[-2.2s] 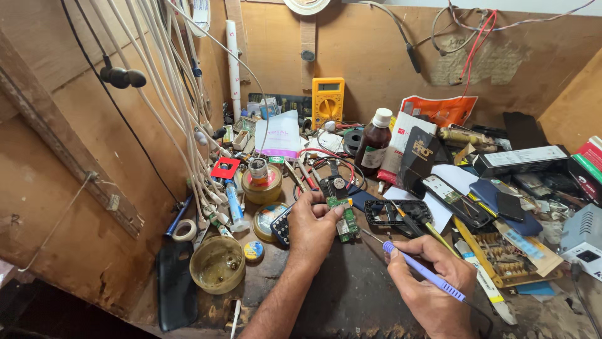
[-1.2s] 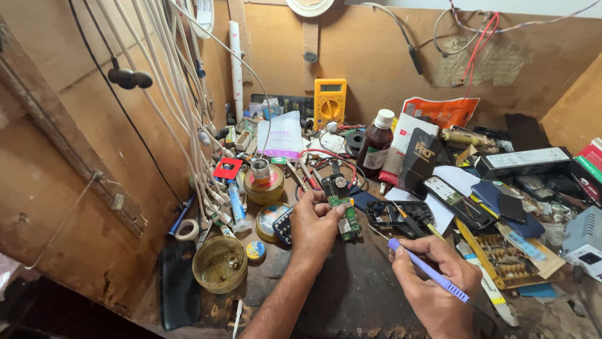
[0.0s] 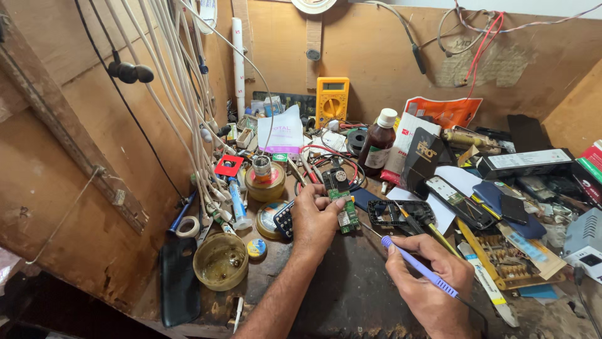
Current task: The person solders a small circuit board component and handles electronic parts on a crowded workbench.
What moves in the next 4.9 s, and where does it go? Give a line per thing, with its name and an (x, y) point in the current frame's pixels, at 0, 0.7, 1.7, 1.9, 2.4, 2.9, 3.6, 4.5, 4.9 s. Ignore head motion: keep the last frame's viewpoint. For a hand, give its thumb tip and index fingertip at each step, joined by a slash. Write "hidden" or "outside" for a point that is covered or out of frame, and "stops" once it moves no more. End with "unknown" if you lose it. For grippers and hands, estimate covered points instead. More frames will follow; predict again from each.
purple soldering iron: (418, 266) (419, 266) (415, 184) (407, 183) (392, 203) (412, 204) (412, 211) (419, 221) (417, 221)
green phone circuit board: (342, 202) (342, 202) (347, 192) (348, 190) (337, 190) stops
left hand: (342, 200)/(333, 192) (342, 201)/(333, 192) (345, 190)/(335, 182) (346, 189)/(336, 181) (336, 185)/(324, 177) stops
right hand: (391, 249)/(395, 240) (392, 248)/(396, 239) (392, 169)/(395, 155) (387, 171)/(391, 158) (372, 194)/(377, 171) (384, 205)/(404, 172) (385, 202)/(387, 194) (388, 210)/(393, 211) (385, 210)/(390, 209)

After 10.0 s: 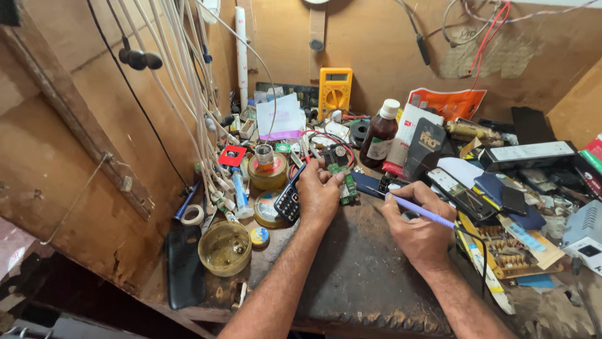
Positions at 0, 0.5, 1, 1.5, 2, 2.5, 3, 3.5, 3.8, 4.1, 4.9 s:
purple soldering iron: (419, 210) (419, 205) (423, 209) (427, 215) (426, 223) (440, 251) (530, 263) outside outside outside outside
green phone circuit board: (342, 177) (341, 176) (343, 175) (349, 177) (345, 197) stops
left hand: (341, 174)/(332, 164) (341, 174)/(333, 160) (341, 173)/(331, 160) (347, 175)/(339, 163) (341, 193)/(332, 180) (350, 185)/(336, 174) (433, 175)/(417, 136) outside outside outside (572, 268)/outside
right hand: (388, 196)/(395, 195) (391, 191)/(396, 186) (402, 195)/(400, 185) (410, 204)/(413, 197) (411, 218)/(414, 210) (420, 233)/(429, 225) (508, 240)/(517, 234) outside outside outside outside

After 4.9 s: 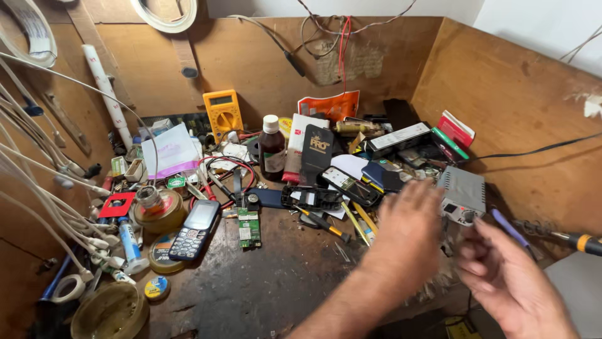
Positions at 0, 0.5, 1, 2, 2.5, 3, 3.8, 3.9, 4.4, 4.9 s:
dark metal tweezers: hidden hidden hidden (329, 224) (334, 230) (330, 230) (307, 226) hidden hidden hidden
tiny electronic component: hidden hidden hidden hidden hidden (293, 216) (291, 226) (291, 225) (278, 195) (280, 200)
left hand: (426, 237)/(435, 187) (310, 188)/(313, 171) (301, 197)/(305, 190) (294, 227)/(291, 223) (294, 238)/(295, 224) (288, 218)/(285, 222) (283, 224)/(275, 217) (284, 224)/(276, 217) (273, 198)/(264, 192) (271, 204)/(259, 195)
right hand: (479, 220)/(471, 234) (354, 164)/(350, 163) (375, 179)/(372, 176) (332, 229)/(344, 226) (343, 242)/(354, 239) (339, 242)/(351, 236) (312, 230)/(311, 223) (302, 229)/(302, 223) (284, 196)/(289, 195) (291, 196)/(285, 199)

